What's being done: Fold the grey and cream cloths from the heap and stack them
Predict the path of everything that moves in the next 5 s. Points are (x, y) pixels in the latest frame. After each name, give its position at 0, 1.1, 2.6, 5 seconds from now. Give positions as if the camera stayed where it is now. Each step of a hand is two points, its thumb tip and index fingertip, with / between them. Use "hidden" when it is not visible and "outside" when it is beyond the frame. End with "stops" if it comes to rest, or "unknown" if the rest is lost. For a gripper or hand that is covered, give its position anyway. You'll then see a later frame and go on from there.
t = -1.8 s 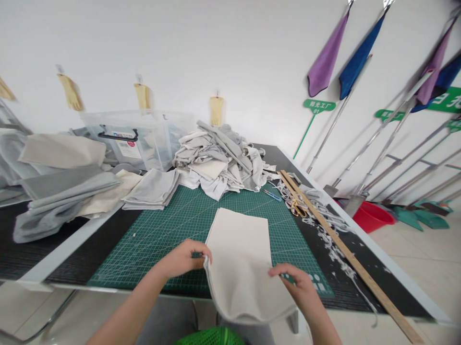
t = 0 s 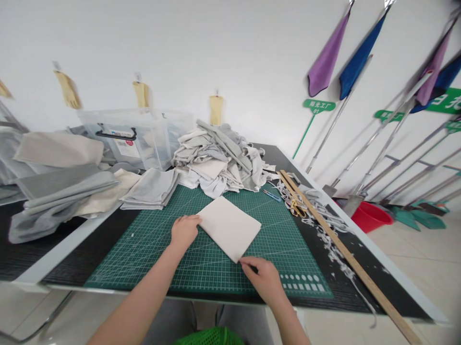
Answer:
cream cloth: (229, 227) (228, 238) (162, 172) (146, 182)
left hand: (194, 225)/(203, 222) (223, 282)/(227, 251) (150, 158)/(151, 156) (216, 177)/(211, 173)
right hand: (250, 260)/(243, 254) (252, 258)/(252, 241) (252, 258)/(248, 253) unknown

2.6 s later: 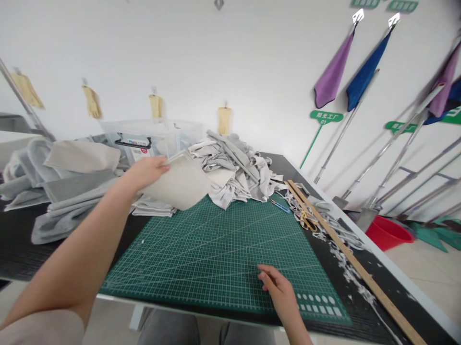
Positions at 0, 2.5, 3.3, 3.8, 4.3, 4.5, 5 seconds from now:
cream cloth: (179, 182) (168, 190) stops
cream cloth: (220, 177) (221, 175) hidden hidden (230, 164) (224, 174) (221, 181)
left hand: (167, 167)/(167, 165) (224, 186)/(220, 182) unknown

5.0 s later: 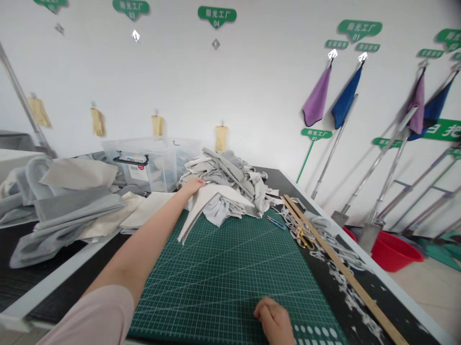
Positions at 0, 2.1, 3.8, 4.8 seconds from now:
cream cloth: (211, 197) (205, 258) (238, 271) (228, 277)
left hand: (202, 182)/(202, 183) (173, 217)/(171, 220) (226, 214)/(234, 204) (193, 281)/(200, 280)
right hand: (262, 304)/(256, 320) (263, 299)/(265, 328) outside/(185, 313) (263, 328)/(250, 324)

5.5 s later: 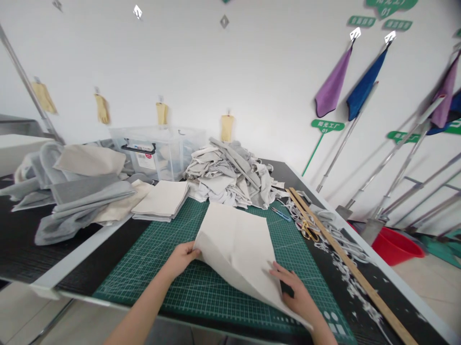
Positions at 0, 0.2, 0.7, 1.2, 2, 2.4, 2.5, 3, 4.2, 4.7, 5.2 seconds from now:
cream cloth: (235, 254) (235, 250) (232, 265) (233, 263) (231, 276) (230, 278) (230, 278) (231, 278) (231, 281) (231, 280) (236, 252)
left hand: (201, 250)/(205, 251) (200, 253)/(205, 252) (196, 267)/(204, 254) (199, 258)/(207, 253) (187, 280)/(203, 269) (192, 283)/(206, 270) (192, 283)/(206, 271) (193, 280)/(204, 271) (192, 277)/(202, 271) (193, 275)/(202, 270) (197, 259)/(197, 264)
right hand: (286, 295)/(270, 274) (276, 297)/(267, 275) (272, 289)/(265, 270) (267, 285)/(260, 275) (275, 313)/(270, 306) (274, 306)/(266, 286) (273, 305)/(265, 284) (272, 304)/(263, 282) (282, 301)/(269, 285) (280, 298)/(268, 285) (277, 276)/(274, 280)

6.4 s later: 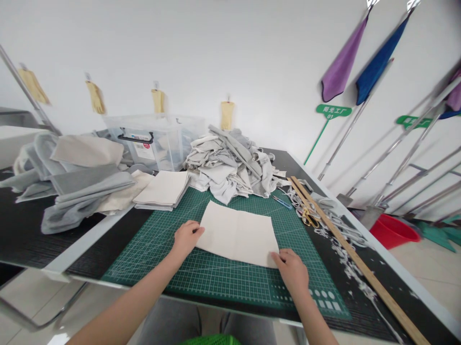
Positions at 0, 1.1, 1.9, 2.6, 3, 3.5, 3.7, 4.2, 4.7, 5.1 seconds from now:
left hand: (202, 228)/(201, 233) (192, 235)/(197, 228) (211, 238)/(210, 242) (167, 272)/(164, 254) (222, 320)/(227, 283) (273, 260)/(278, 248) (243, 234)/(259, 232) (236, 235)/(255, 230) (197, 220)/(213, 209) (222, 248)/(227, 230)
right hand: (276, 252)/(277, 262) (278, 256)/(280, 245) (278, 256)/(277, 252) (276, 257)/(275, 251) (281, 254)/(279, 250) (302, 269)/(300, 265) (282, 283)/(278, 270) (249, 279)/(256, 255) (251, 308)/(245, 280) (318, 283)/(323, 272)

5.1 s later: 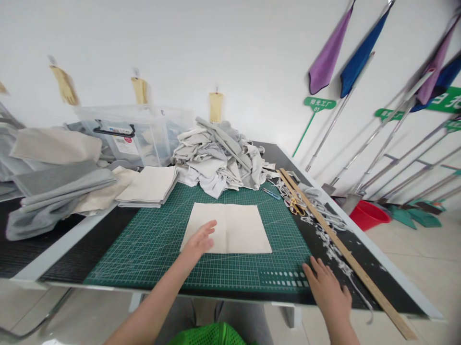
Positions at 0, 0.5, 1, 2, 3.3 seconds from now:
cream cloth: (227, 227) (224, 214) (234, 237) (227, 253) (231, 230)
left hand: (211, 241)/(216, 223) (211, 216)/(213, 217) (235, 244)/(239, 244) (209, 257)/(218, 248) (205, 234)/(204, 236)
right hand: (303, 266)/(307, 256) (254, 250)/(251, 233) (252, 256)/(239, 235) (245, 275)/(239, 264) (253, 245)/(255, 241)

